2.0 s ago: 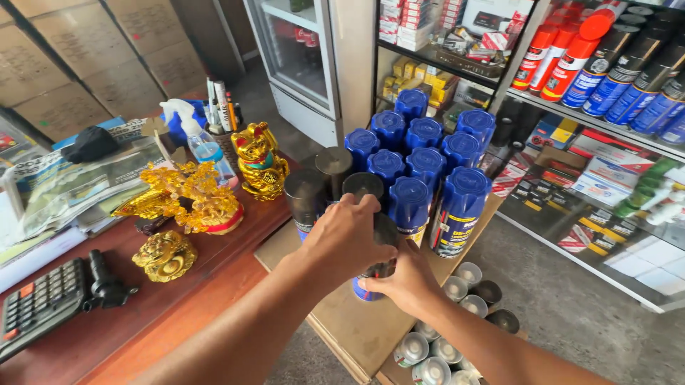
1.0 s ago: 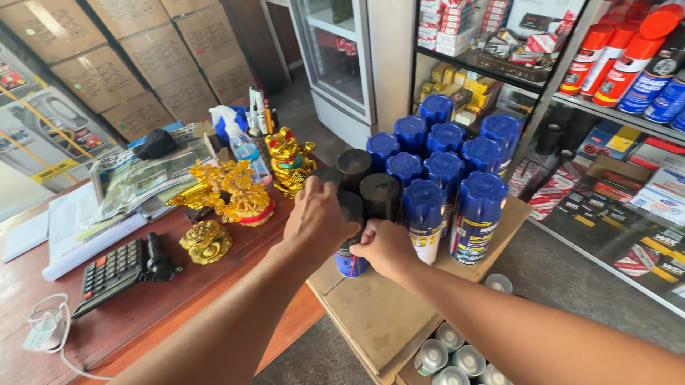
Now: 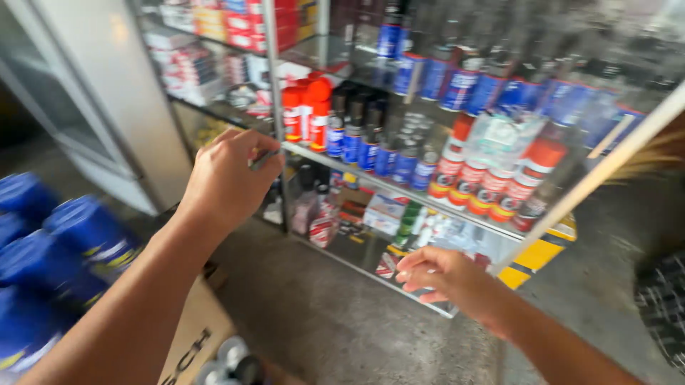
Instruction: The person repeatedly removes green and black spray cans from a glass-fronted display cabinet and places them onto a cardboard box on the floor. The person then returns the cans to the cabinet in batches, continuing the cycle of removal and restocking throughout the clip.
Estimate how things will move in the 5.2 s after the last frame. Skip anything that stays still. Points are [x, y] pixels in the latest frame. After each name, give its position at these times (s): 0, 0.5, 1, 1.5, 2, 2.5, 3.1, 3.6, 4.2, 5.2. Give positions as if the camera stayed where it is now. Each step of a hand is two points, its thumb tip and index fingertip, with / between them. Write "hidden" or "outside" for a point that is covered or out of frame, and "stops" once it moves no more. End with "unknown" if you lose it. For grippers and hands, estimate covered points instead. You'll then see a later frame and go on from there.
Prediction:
black-capped blue spray can: [390, 30] [390, 30] outside [382, 10] [373, 5] outside outside [148, 217] outside outside
black-capped blue spray can: [407, 34] [407, 34] outside [398, 17] [397, 22] outside [327, 58] [236, 199] outside outside
left hand: [280, 159]/[273, 146] [360, 69]/[355, 58] [393, 19]/outside [413, 17]/outside [406, 14]/outside [370, 22]/[356, 3] [299, 53]/[254, 35] [146, 190]/[26, 190] outside outside
right hand: [407, 272]/[402, 270] [415, 111]/[418, 108] [390, 27]/[408, 9] [419, 19]/outside [414, 24]/outside [378, 34]/[395, 4] [317, 86]/[320, 49] [217, 206]/[208, 155] outside outside

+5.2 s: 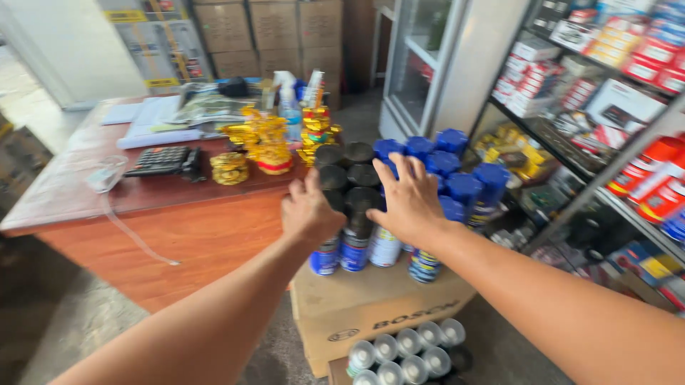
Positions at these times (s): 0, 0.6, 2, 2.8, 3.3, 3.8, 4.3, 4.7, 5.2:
left hand: [341, 215]/[314, 166] outside outside outside outside outside outside outside outside
right hand: [376, 216]/[381, 162] outside outside outside [679, 108]/[682, 112] outside outside outside outside

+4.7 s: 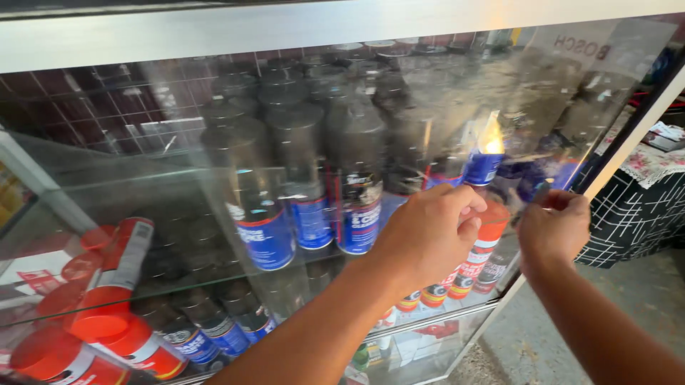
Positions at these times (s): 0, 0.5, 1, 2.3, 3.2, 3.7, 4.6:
black-capped blue spray can: hidden [515, 153] [515, 153] [615, 129] [643, 175] outside outside
black-capped blue spray can: hidden [529, 111] [529, 111] [529, 111] [529, 111] [507, 126] [590, 279]
sliding glass cabinet door with sticker: [396, 182] [232, 209] [181, 219] [151, 261] stops
left hand: [476, 223]/[479, 209] [367, 223]/[367, 203] [316, 233]/[314, 206] [536, 142]/[522, 130] [636, 149]/[584, 148] [558, 103]/[558, 44] outside/[593, 180]
right hand: [536, 200]/[548, 199] [364, 236]/[377, 228] [323, 245]/[334, 236] [568, 141]/[598, 104] [588, 178]/[668, 112] [636, 189]/[678, 144] [675, 271]/[649, 196]

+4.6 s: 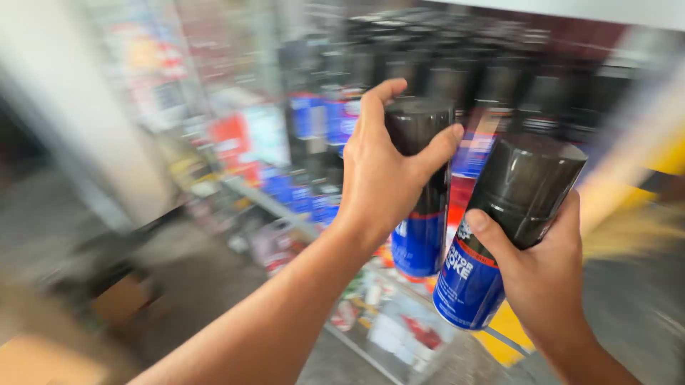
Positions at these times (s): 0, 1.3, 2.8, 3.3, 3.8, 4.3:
black-capped blue spray can: [505, 233] outside outside stops
black-capped blue spray can: [420, 190] outside outside stops
black-capped blue spray can: [423, 113] [423, 113] [423, 113] [423, 113] [406, 129] [410, 123]
black-capped blue spray can: [468, 117] [468, 117] [468, 117] [468, 117] [454, 129] [456, 134]
left hand: [458, 141]/[399, 88] outside outside [336, 162]/[333, 150] [420, 101]/[419, 46] [428, 118]/[415, 54]
right hand: [473, 217]/[522, 181] outside outside [358, 184]/[369, 175] [435, 123]/[500, 84] [431, 133]/[491, 108]

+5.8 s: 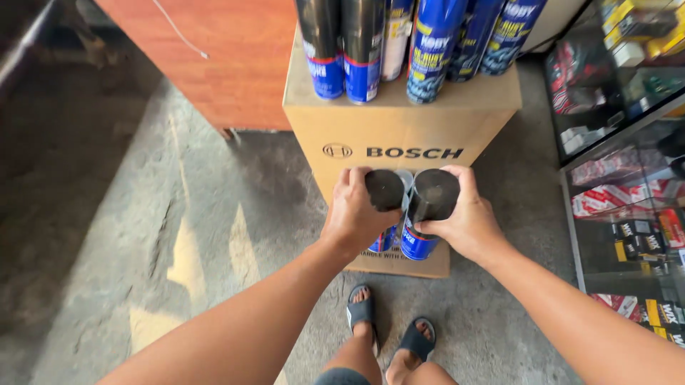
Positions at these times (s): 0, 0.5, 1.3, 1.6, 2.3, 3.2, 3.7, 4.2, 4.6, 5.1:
black-capped blue spray can: [384, 205] [360, 235] [366, 227] [378, 257] stops
black-capped blue spray can: [428, 212] [387, 235] [381, 222] [405, 255] stops
left hand: [398, 213]/[369, 170] [368, 253]/[353, 224] [370, 241]/[369, 213] [370, 252]/[370, 216] [523, 316]/[532, 273] outside outside outside outside outside
right hand: [417, 225]/[447, 170] [383, 254]/[398, 221] [387, 231]/[394, 206] [387, 248]/[407, 214] outside outside outside outside unknown

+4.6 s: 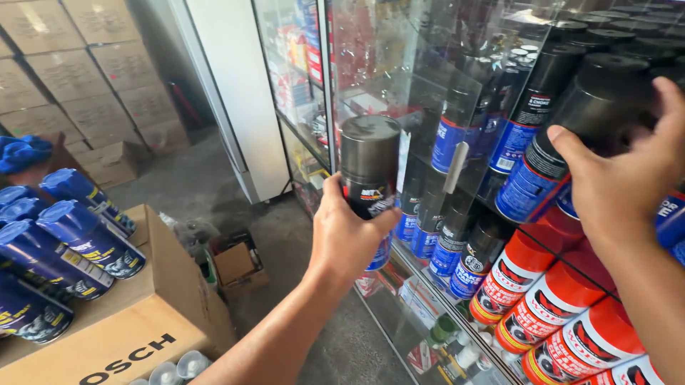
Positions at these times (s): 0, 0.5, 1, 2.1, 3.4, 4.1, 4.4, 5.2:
black-capped blue spray can: [369, 190] [261, 273] [213, 316] [223, 337] [214, 366] hidden hidden hidden
black-capped blue spray can: [573, 139] [379, 302] [271, 305] [215, 314] [209, 347] hidden hidden hidden
black-capped blue spray can: outside outside outside outside outside outside [682, 355] [663, 369]
left hand: [397, 211]/[346, 171] [302, 255]/[275, 244] [243, 320]/[211, 298] [250, 340]/[224, 341] [256, 322]/[244, 313] [604, 331]/[608, 305] outside outside/[684, 263]
right hand: [562, 140]/[638, 97] [382, 292]/[423, 233] [278, 306]/[282, 269] [224, 325]/[217, 297] [258, 311]/[259, 303] [617, 346]/[625, 328] outside outside

